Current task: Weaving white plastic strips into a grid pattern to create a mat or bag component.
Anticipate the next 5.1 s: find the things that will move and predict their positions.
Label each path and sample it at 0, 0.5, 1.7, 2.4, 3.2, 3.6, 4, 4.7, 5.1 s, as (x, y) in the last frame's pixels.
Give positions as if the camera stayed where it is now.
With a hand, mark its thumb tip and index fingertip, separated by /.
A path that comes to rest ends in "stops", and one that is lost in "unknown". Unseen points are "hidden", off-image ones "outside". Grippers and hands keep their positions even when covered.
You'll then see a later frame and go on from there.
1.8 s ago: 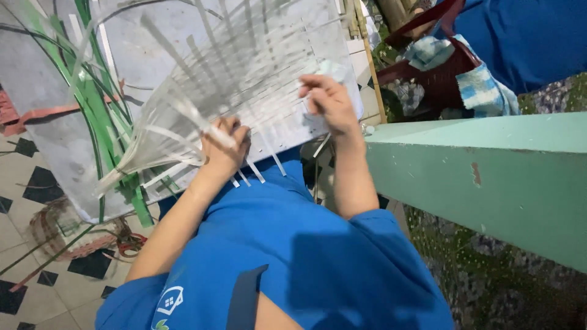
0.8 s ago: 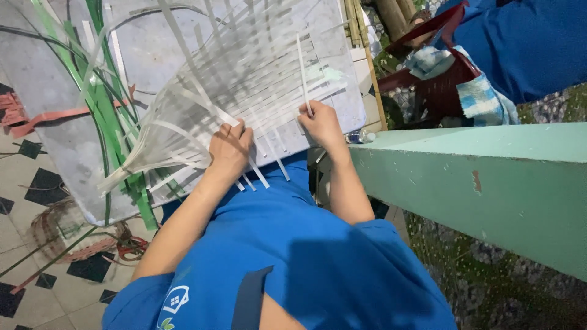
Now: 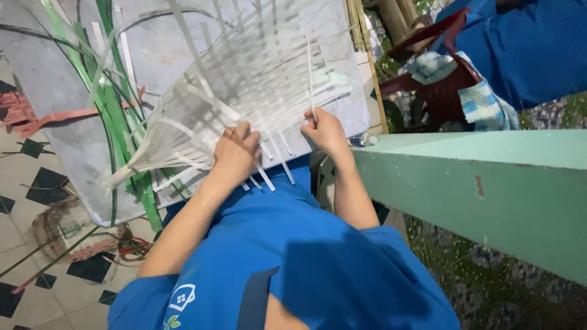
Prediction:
woven white plastic strip mat: (255, 84) (253, 88) (252, 88) (267, 88) (260, 96) (251, 92) (260, 98) (265, 94) (266, 97)
single white plastic strip: (311, 79) (309, 82) hidden (297, 131) hidden hidden hidden hidden hidden
left hand: (258, 152)/(257, 136) (202, 158)/(206, 151) (223, 157)/(225, 130) (236, 165)/(236, 153) (214, 184)/(222, 165) (215, 181)/(217, 169) (223, 187)/(222, 169) (233, 187)/(225, 170) (231, 187)/(226, 177)
right hand: (303, 130)/(306, 119) (303, 131)/(305, 119) (302, 149)/(294, 148) (253, 144)/(240, 140) (292, 147)/(291, 149) (276, 151)/(276, 152) (274, 157)/(272, 159) (285, 152)/(285, 156) (282, 157)/(280, 158)

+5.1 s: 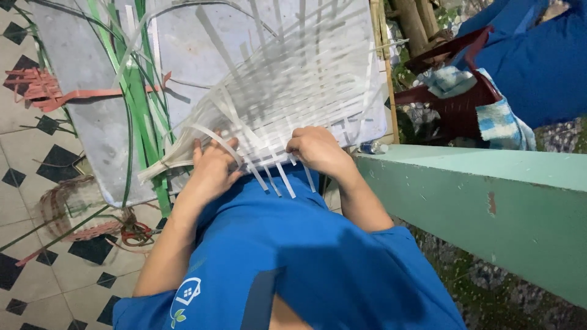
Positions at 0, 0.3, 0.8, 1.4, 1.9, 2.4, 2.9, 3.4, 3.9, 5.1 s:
woven white plastic strip mat: (284, 92) (284, 94) (285, 94) (283, 94) (285, 97) (286, 100) (286, 103) (286, 105) (285, 105) (286, 98)
right hand: (295, 153)/(293, 154) (289, 156)/(287, 156) (281, 159)/(279, 159) (281, 161)/(278, 158) (283, 164)/(281, 162) (284, 167)/(279, 165) (284, 169)/(278, 168) (287, 171)/(281, 169) (276, 169)/(275, 170) (278, 167)/(278, 167)

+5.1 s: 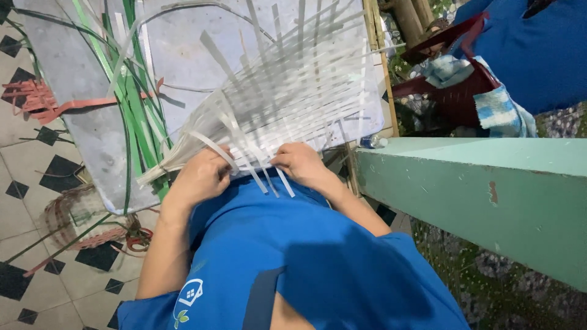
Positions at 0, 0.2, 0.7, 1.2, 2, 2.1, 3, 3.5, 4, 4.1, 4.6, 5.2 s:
woven white plastic strip mat: (280, 95) (279, 95) (273, 90) (277, 95) (269, 78) (265, 73) (271, 82) (270, 84) (270, 80) (271, 76) (265, 59) (262, 62)
left hand: (232, 175)/(231, 170) (231, 172)/(232, 169) (219, 177)/(221, 166) (224, 173)/(222, 173) (217, 157)/(220, 154) (216, 153)/(217, 151) (224, 163)/(221, 157) (230, 159)/(232, 157) (173, 133)/(174, 121) (170, 131)/(172, 115) (153, 103)/(161, 85) (225, 117)/(202, 108)
right hand: (276, 165)/(276, 165) (274, 164)/(275, 166) (274, 158)/(275, 161) (274, 162)/(274, 161) (273, 143)/(270, 142) (269, 142)/(267, 140) (267, 150)/(263, 145) (269, 146)/(268, 147) (264, 145)/(265, 139) (280, 133)/(264, 134) (264, 118)/(263, 121) (258, 121)/(261, 121)

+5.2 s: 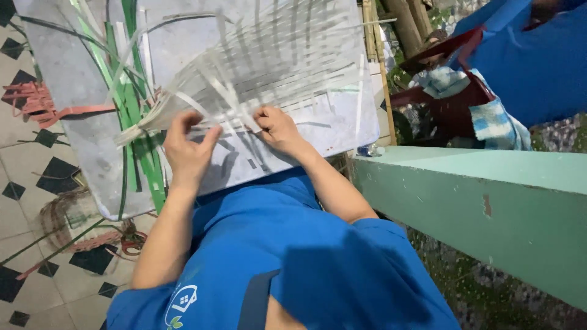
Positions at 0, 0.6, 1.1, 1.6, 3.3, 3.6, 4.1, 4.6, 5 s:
woven white plastic strip mat: (261, 72) (264, 69) (266, 70) (270, 74) (269, 81) (273, 68) (268, 74) (267, 71) (266, 70)
left hand: (223, 126)/(200, 117) (227, 137)/(217, 139) (147, 136)/(126, 124) (143, 125)/(138, 131) (156, 128)/(144, 131) (156, 122)/(142, 101) (202, 136)/(204, 135) (205, 129)/(205, 134) (203, 131)/(203, 133)

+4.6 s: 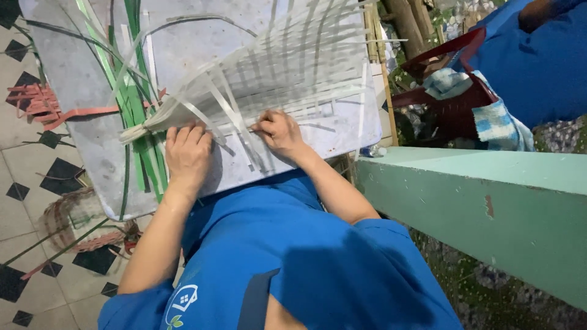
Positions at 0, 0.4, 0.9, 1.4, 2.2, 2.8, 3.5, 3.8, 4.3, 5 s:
left hand: (210, 133)/(209, 137) (207, 134)/(207, 136) (232, 148)/(210, 139) (218, 145)/(213, 137) (210, 147)/(213, 136) (212, 148)/(213, 136) (229, 142)/(233, 135) (228, 143)/(232, 138) (221, 146)/(227, 140) (228, 139)/(232, 136)
right hand: (254, 129)/(254, 128) (254, 128)/(254, 130) (254, 129)/(256, 129) (255, 129)/(254, 128) (256, 130)/(255, 128) (257, 130)/(256, 129) (261, 129)/(260, 128) (269, 130)/(264, 128) (272, 126)/(270, 126) (268, 129)/(269, 127)

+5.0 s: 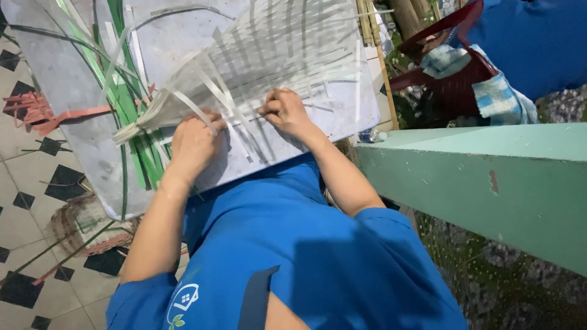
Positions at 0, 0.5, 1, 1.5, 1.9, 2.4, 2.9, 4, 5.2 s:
left hand: (220, 128)/(224, 126) (220, 127)/(218, 127) (220, 127)/(221, 126) (221, 131)/(225, 124) (216, 135)/(217, 131) (197, 131)/(198, 129) (194, 127)/(195, 130) (251, 123)/(254, 118) (243, 114)/(241, 110)
right hand: (261, 116)/(262, 114) (270, 108)/(267, 96) (287, 116)/(283, 113) (246, 137)/(243, 121) (245, 138)/(241, 120) (247, 142)/(239, 122) (244, 138)/(239, 118) (344, 99)/(354, 84) (258, 119)/(251, 108)

